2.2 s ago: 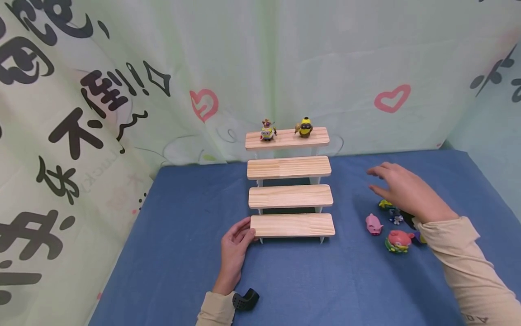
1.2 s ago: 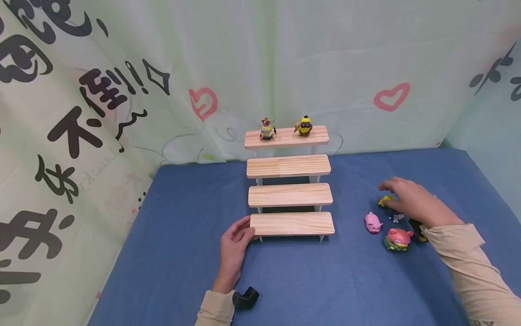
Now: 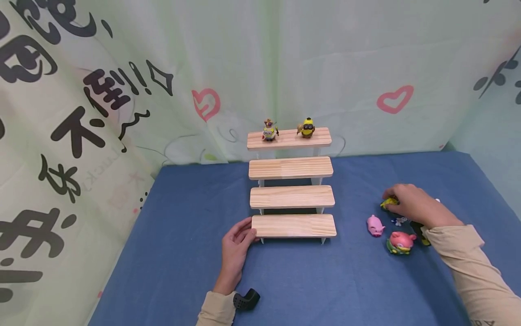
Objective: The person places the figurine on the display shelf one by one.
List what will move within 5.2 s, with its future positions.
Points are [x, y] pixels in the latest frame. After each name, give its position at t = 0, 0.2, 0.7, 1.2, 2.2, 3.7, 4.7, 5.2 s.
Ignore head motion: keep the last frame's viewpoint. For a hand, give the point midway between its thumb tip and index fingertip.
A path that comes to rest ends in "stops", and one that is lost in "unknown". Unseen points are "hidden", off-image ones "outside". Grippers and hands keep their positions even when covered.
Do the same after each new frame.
yellow and green minion figurine: [388, 204] [389, 202] [382, 198] [373, 193] [354, 183] [314, 170] [285, 164] [278, 163]
right hand: [387, 204] [388, 203] [382, 197] [375, 193] [356, 182] [317, 171] [287, 165] [281, 162]

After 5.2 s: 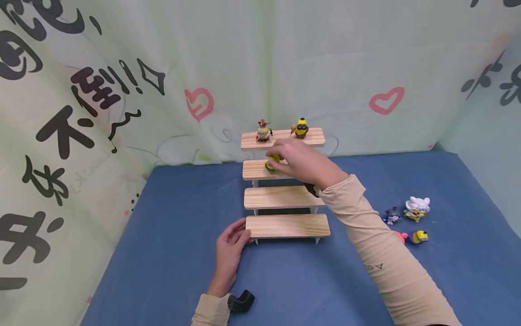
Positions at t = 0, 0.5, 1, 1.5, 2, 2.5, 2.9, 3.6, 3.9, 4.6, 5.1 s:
right hand: [275, 163] [272, 162] [271, 161] [273, 159] [282, 160] [293, 163] [308, 166] [332, 177] [342, 184] [358, 196] [370, 206]

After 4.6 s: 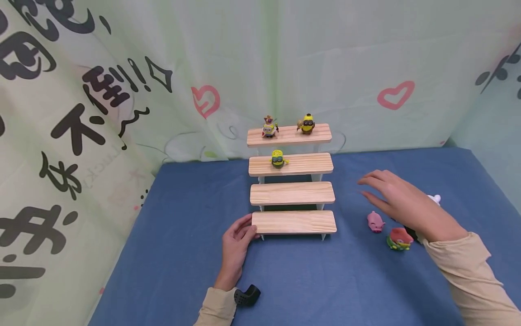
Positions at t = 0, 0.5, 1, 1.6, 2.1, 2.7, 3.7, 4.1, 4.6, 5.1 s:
yellow minion figurine with purple cape: [428, 234] [428, 234] [428, 234] [428, 234] [428, 234] [428, 234] [428, 234] [429, 231] [427, 222] [421, 213]
right hand: [365, 193] [377, 202] [391, 210] [406, 219] [416, 230] [424, 236] [428, 236] [428, 234] [428, 227] [420, 218]

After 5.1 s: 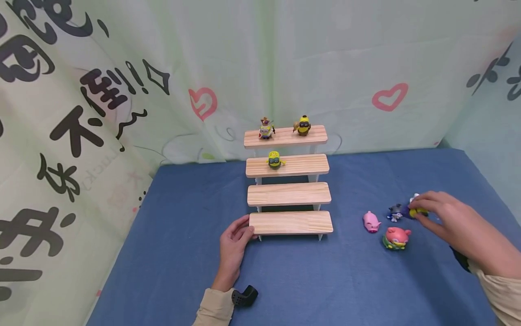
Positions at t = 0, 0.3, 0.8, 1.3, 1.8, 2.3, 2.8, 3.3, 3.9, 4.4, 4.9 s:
yellow minion figurine with purple cape: [414, 212] [405, 206] [386, 199] [368, 191] [355, 184] [341, 174] [326, 165] [315, 161] [310, 159] stops
right hand: [414, 217] [406, 211] [391, 205] [374, 198] [360, 190] [346, 180] [332, 170] [321, 165] [314, 163] stops

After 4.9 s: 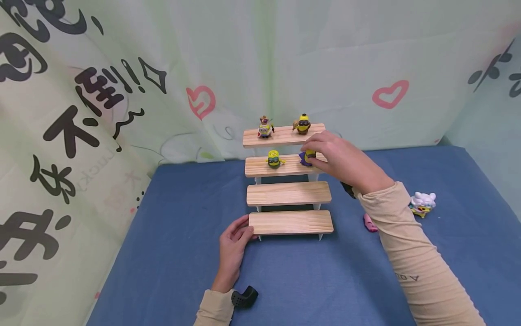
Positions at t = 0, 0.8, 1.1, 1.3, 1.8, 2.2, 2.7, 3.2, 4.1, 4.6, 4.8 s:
right hand: [312, 159] [329, 164] [335, 170] [339, 174] [348, 185] [353, 195] [359, 202] [364, 207] [370, 218] stops

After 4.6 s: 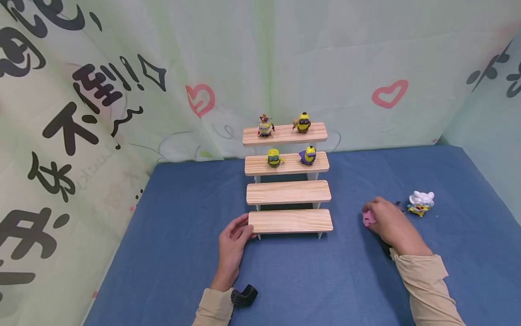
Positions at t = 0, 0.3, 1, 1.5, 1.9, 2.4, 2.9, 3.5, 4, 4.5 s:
small pink pig figurine: [370, 218] [369, 218] [370, 218] [369, 215] [367, 210] [357, 204] [345, 199] [328, 196] [314, 196] [298, 195]
right hand: [370, 217] [370, 217] [370, 217] [369, 214] [365, 209] [356, 204] [345, 199] [329, 196] [316, 195] [299, 195]

